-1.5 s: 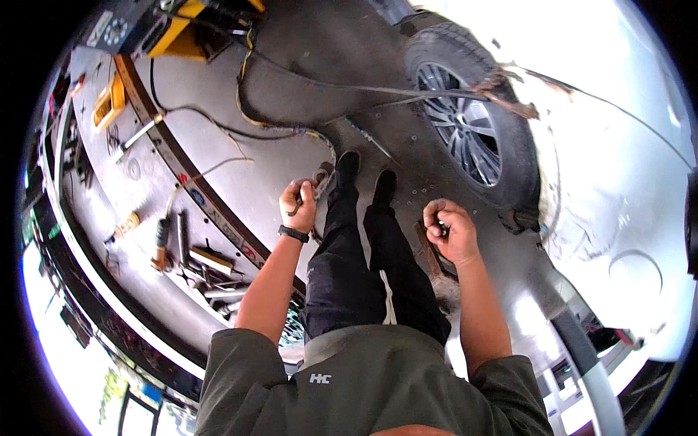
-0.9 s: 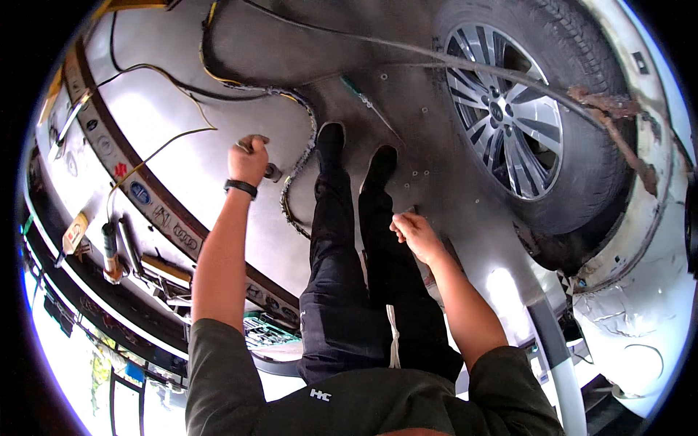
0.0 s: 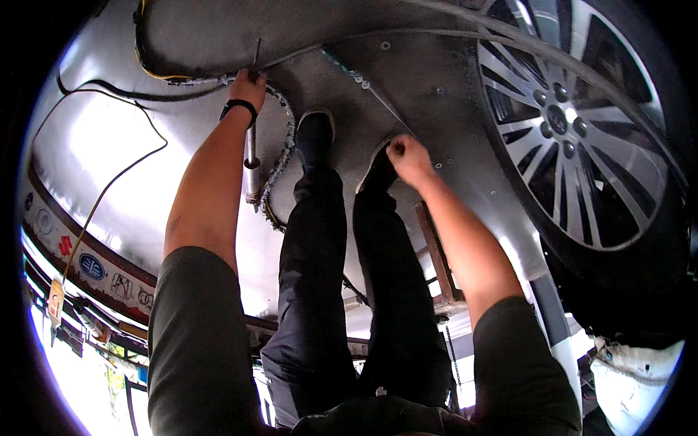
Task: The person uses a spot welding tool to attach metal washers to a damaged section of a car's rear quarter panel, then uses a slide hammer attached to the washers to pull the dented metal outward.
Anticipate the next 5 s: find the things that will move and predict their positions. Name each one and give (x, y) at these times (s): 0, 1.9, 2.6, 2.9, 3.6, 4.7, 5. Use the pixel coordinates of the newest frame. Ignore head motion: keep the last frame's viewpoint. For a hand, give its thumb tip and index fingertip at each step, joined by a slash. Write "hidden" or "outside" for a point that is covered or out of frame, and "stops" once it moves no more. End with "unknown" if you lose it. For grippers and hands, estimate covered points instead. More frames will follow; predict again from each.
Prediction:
steel slide hammer: (252, 140) (290, 96) (290, 96) (290, 96) (290, 96) hidden hidden
thin metal rod with green handle: (369, 88) (297, 91) (285, 63) (282, 66) (282, 66) hidden hidden
left hand: (265, 76)/(252, 76) (260, 136)/(258, 129) (290, 47)/(283, 43) outside outside (493, 151)/(498, 165) (505, 185)/(501, 189)
right hand: (388, 148)/(395, 144) (418, 131)/(416, 131) (377, 42)/(382, 36) (384, 62)/(384, 71) (383, 65)/(388, 77) (471, 209)/(487, 192) (505, 252)/(513, 247)

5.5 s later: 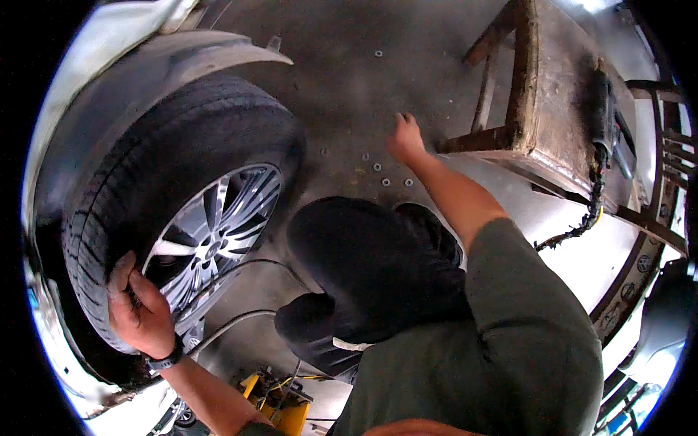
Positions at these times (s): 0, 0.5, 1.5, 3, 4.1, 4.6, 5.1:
handful of metal washers: (133, 299) hidden hidden (317, 226) (332, 215) (348, 214) (350, 214)
small metal washer: (324, 152) (324, 152) (324, 152) (323, 225) hidden hidden hidden
left hand: (132, 270)/(128, 256) (125, 296)/(120, 288) (168, 267)/(162, 257) (323, 224)/(314, 222) (333, 217)/(330, 217) (342, 203)/(351, 201) (346, 205)/(349, 201)
right hand: (397, 136)/(403, 115) (380, 76)/(380, 54) (370, 168)/(363, 158) (410, 185)/(405, 178) (385, 171)/(380, 162) (382, 162)/(379, 152) (387, 165)/(371, 150)

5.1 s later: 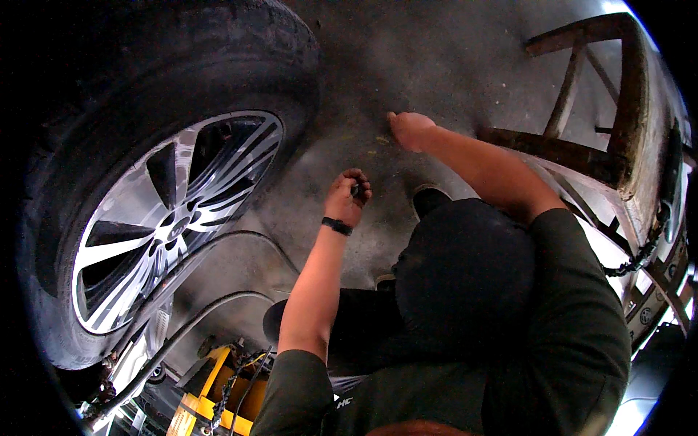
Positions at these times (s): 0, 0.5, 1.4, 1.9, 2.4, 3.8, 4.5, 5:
black spot welding gun with brass tip: (674, 166) (674, 166) (674, 166) (674, 166) (649, 151) hidden (308, 412) (300, 391)
handful of metal washers: (356, 190) (354, 190) (372, 150) (372, 140) (317, 188) (242, 316) (228, 353) (226, 371)
left hand: (352, 179)/(356, 173) (349, 180)/(356, 175) (360, 131)/(377, 128) (374, 116)/(383, 127) (309, 162)/(318, 156) (222, 300)/(228, 300) (193, 342)/(204, 329) (196, 365)/(204, 352)
right hand: (407, 137)/(390, 115) (411, 141)/(389, 113) (375, 165)/(358, 148) (638, 152)/(650, 125) (651, 202)/(668, 170) unknown

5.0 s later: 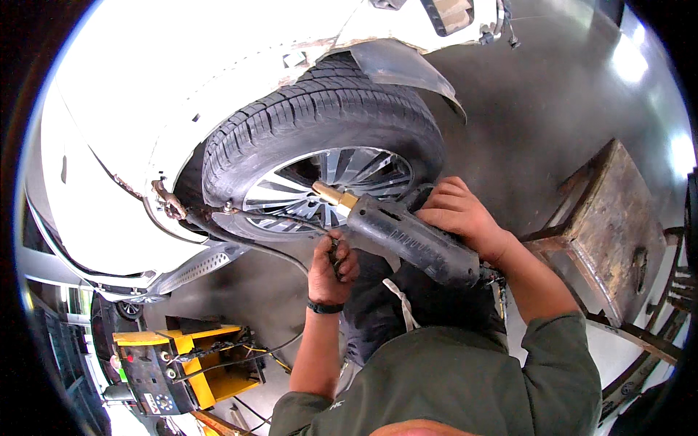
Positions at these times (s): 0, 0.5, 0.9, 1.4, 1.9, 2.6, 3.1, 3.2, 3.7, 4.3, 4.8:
black spot welding gun with brass tip: (406, 237) (415, 237) (429, 235) (419, 236) (406, 233) (421, 221) (394, 217) (387, 219) (378, 210) (270, 303) (205, 274)
handful of metal washers: (335, 254) (339, 250) (323, 226) (285, 235) (281, 238) (286, 253) (277, 244) (273, 245) (229, 235) (188, 275) (166, 242)
left hand: (323, 239)/(335, 236) (328, 231)/(336, 232) (309, 210)/(328, 207) (258, 222)/(289, 191) (262, 225)/(292, 197) (259, 238)/(293, 199) (251, 227)/(275, 197) (249, 229)/(270, 200) (212, 210)/(222, 209) (181, 245)/(187, 250) (159, 224)/(165, 228)
right hand: (435, 232)/(419, 217) (445, 236)/(428, 219) (439, 246)/(428, 225) (416, 288)/(413, 261) (412, 288)/(403, 261) (429, 290)/(407, 268) (399, 283)/(384, 259) (395, 280)/(379, 260) (378, 280)/(374, 263) (261, 359)/(260, 335) (185, 315)/(195, 286)

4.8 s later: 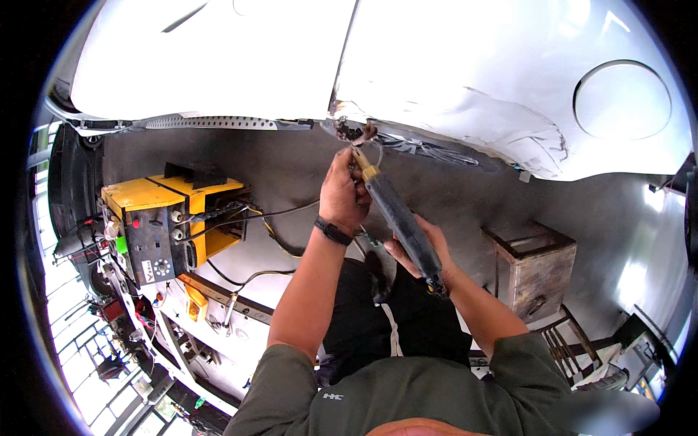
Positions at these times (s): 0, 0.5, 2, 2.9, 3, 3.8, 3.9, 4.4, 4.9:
black spot welding gun with brass tip: (398, 221) (360, 200) (342, 202) (348, 196) (347, 196) (343, 200) (343, 200) (340, 195) (342, 191)
handful of metal washers: (356, 177) hidden (327, 133) (324, 131) (324, 131) (321, 144) (321, 145) hidden hidden
left hand: (343, 151)/(357, 163) (332, 124)/(338, 135) (332, 110)/(337, 117) (323, 115)/(334, 123) (323, 116)/(334, 124) (323, 123)/(327, 130) (324, 123)/(329, 127) (324, 120)/(335, 122) (324, 117)/(334, 120)
right hand: (386, 249)/(391, 228) (345, 220)/(355, 203) (360, 215)/(359, 195) (361, 212)/(361, 191) (361, 211)/(361, 190) (359, 213)/(358, 194) (359, 214)/(358, 195) (355, 211)/(355, 190) (355, 207)/(354, 185)

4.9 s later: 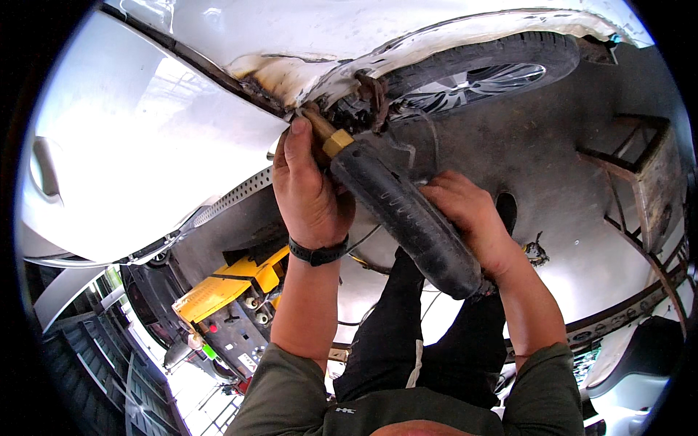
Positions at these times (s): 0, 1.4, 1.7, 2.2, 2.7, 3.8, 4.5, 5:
black spot welding gun with brass tip: (399, 210) (406, 194) (406, 191) (439, 239) (449, 245) (446, 250) (450, 248) (450, 247)
handful of metal washers: hidden (319, 179) (317, 195) (328, 189) (340, 189) (337, 198) (348, 198) (359, 196)
left hand: (294, 121)/(316, 116) (294, 137)/(307, 146) (291, 159)/(311, 158) (306, 160)/(324, 150) (322, 163)/(337, 141) (325, 179)/(338, 168) (336, 186)/(356, 153) (343, 167)/(376, 152)
right hand: (433, 223)/(412, 191) (436, 192)/(420, 177) (433, 187)/(412, 167) (454, 249)/(439, 227) (457, 267)/(447, 244) (454, 273)/(443, 249) (445, 283)/(444, 259) (455, 268)/(446, 246)

